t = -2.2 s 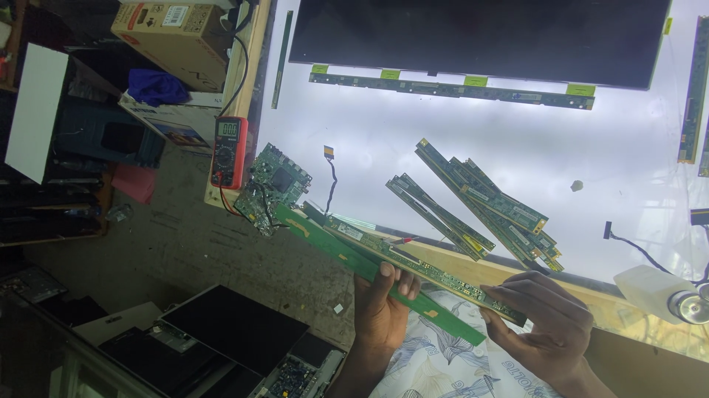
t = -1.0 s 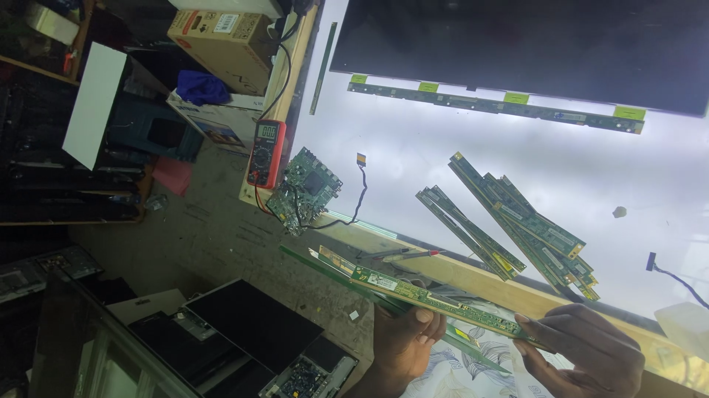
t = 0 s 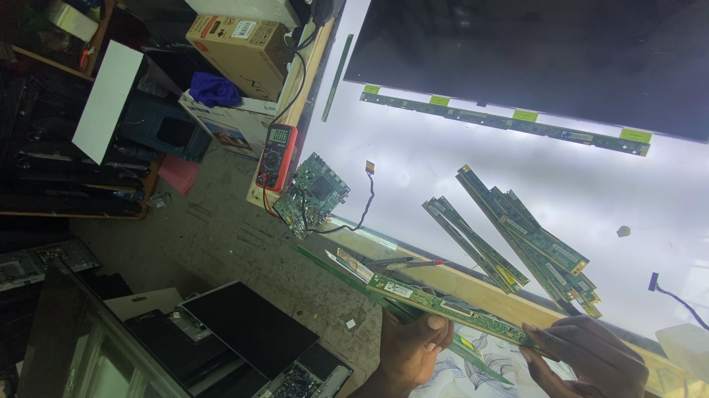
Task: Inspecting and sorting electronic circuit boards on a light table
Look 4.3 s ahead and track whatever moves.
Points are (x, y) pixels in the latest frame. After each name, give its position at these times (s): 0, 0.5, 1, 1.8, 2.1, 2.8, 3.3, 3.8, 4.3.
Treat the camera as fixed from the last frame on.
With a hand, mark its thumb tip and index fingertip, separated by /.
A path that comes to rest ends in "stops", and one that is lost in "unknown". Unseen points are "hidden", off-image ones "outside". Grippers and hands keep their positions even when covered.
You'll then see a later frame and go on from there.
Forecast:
narrow green circuit board strip: (454, 310) (452, 308) (459, 312) (462, 309) (458, 306) (452, 301) (449, 301) (469, 276) (477, 254)
narrow green circuit board strip with white label: hidden hidden hidden (388, 282) (379, 273) (376, 271) (372, 272) (397, 265) (426, 269)
wide bright green circuit board strip: (402, 314) (400, 313) (397, 307) (393, 297) (389, 295) (387, 293) (384, 293) (401, 282) (415, 282)
left hand: (441, 320)/(415, 329) (438, 318)/(410, 336) (434, 309)/(422, 300) (421, 298)/(408, 311) (413, 293)/(403, 288) (405, 286)/(401, 294) (402, 290)/(398, 298) (424, 272)/(419, 282) (416, 260)/(429, 239)
right hand: (521, 342)/(528, 325) (518, 340)/(523, 325) (519, 353)/(532, 337) (522, 361)/(532, 334) (526, 369)/(527, 334) (533, 370)/(533, 325) (527, 371)/(529, 325) (538, 317)/(530, 306) (518, 277)/(510, 273)

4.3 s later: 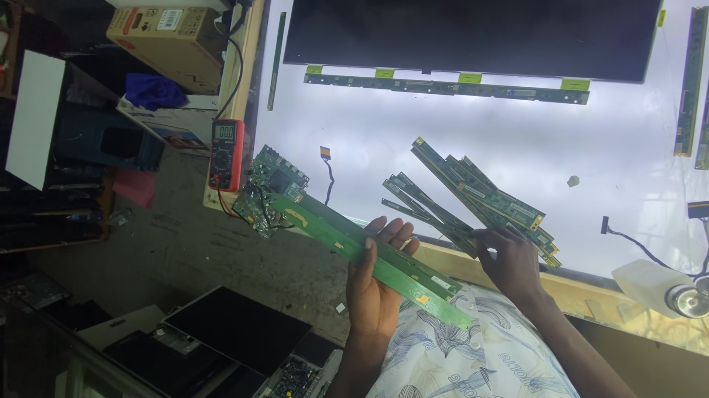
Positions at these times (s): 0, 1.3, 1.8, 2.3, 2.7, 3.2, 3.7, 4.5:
narrow green circuit board strip with white label: (382, 251) (411, 277) (417, 281) (429, 287) (431, 290) (435, 287) (435, 288) (423, 281)
long green circuit board with gold edge: (371, 245) (352, 272) (352, 274) (356, 280) (354, 284) (356, 282) (356, 283) (344, 273)
wide bright green circuit board strip: (372, 265) (348, 288) (347, 289) (350, 294) (348, 298) (350, 295) (349, 296) (336, 285)
left hand: (370, 243)/(382, 220) (370, 273)/(370, 302) (375, 283)/(370, 311) (386, 290)/(373, 312) (386, 293)/(373, 288) (388, 291)/(375, 318) (386, 292)/(374, 319) (361, 272)/(358, 300)
right hand: (479, 240)/(472, 237) (494, 306)/(490, 315) (503, 309)/(498, 296) (514, 302)/(508, 289) (517, 299)/(509, 284) (520, 297)/(515, 285) (520, 298)/(516, 285) (514, 313)/(501, 298)

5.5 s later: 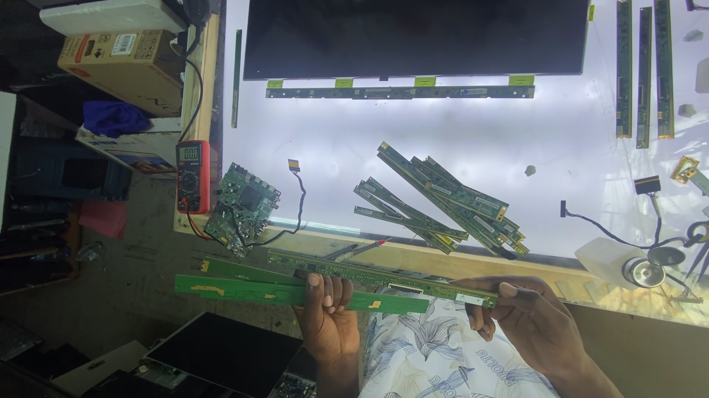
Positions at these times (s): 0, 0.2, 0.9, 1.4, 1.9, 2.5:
narrow green circuit board strip with white label: (382, 279) (383, 278) (407, 211) (407, 219) (393, 225) (393, 225)
long green circuit board with gold edge: (308, 282) (309, 282) (317, 278) (349, 265) (360, 254) (365, 250)
wide bright green circuit board strip: (301, 295) (303, 295) (311, 289) (342, 277) hidden hidden
left hand: (317, 277)/(320, 297) (319, 276)/(322, 298) (315, 266)/(325, 265) (335, 261)/(343, 225) (328, 269)/(347, 229) (364, 267)/(371, 234)
right hand: (505, 288)/(465, 281) (504, 287)/(464, 280) (475, 239)/(462, 234) (460, 243)/(452, 236) (429, 297)/(415, 277) (445, 287)/(445, 308)

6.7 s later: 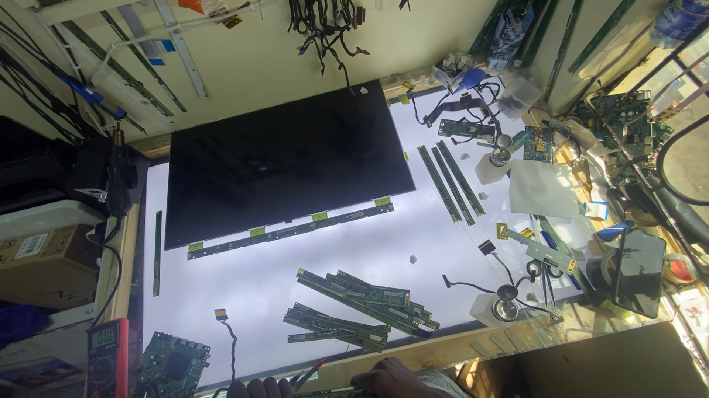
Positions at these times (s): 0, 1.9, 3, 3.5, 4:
long green circuit board with gold edge: (327, 394) (246, 347) hidden hidden (184, 273)
left hand: outside (238, 346)/(253, 357) (145, 260)/(148, 263) (155, 264)/(157, 268) (189, 283)/(212, 288)

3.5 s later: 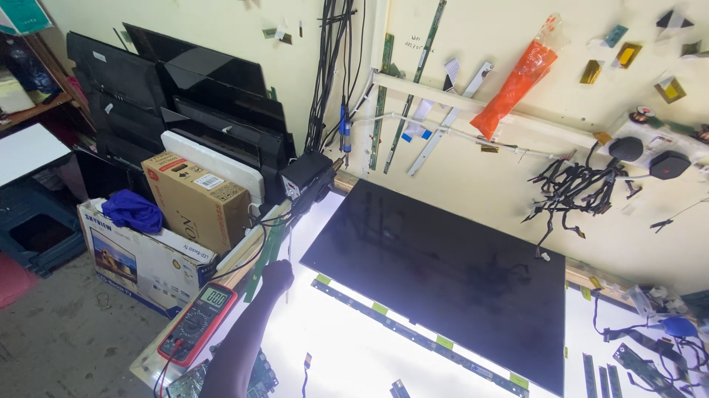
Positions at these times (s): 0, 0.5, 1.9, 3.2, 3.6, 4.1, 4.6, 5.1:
long green circuit board with gold edge: hidden (378, 342) outside outside outside outside outside outside
left hand: (287, 269)/(284, 272) (383, 358)/(385, 372) outside outside outside outside outside outside

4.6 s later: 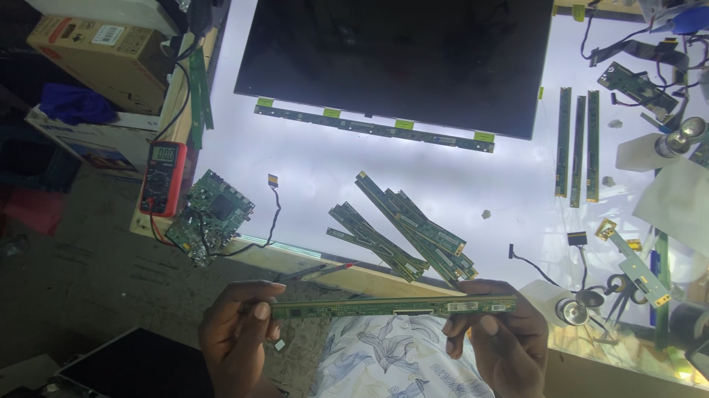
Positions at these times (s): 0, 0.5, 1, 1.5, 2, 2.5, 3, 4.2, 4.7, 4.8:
long green circuit board with gold edge: (393, 307) (412, 303) (413, 296) (412, 296) (410, 296) (412, 301) (412, 307) (415, 312) stops
left hand: (262, 303)/(278, 288) (278, 317)/(304, 299) (269, 321)/(306, 300) (266, 325)/(305, 297) (264, 327)/(306, 299) (266, 321)/(305, 298) stops
right hand: (490, 322)/(464, 289) (504, 288)/(482, 279) (507, 266)/(486, 267) (505, 260)/(485, 262) (500, 265)/(485, 263) (506, 275)/(490, 272) (509, 285)/(490, 278) (514, 293)/(494, 285) stops

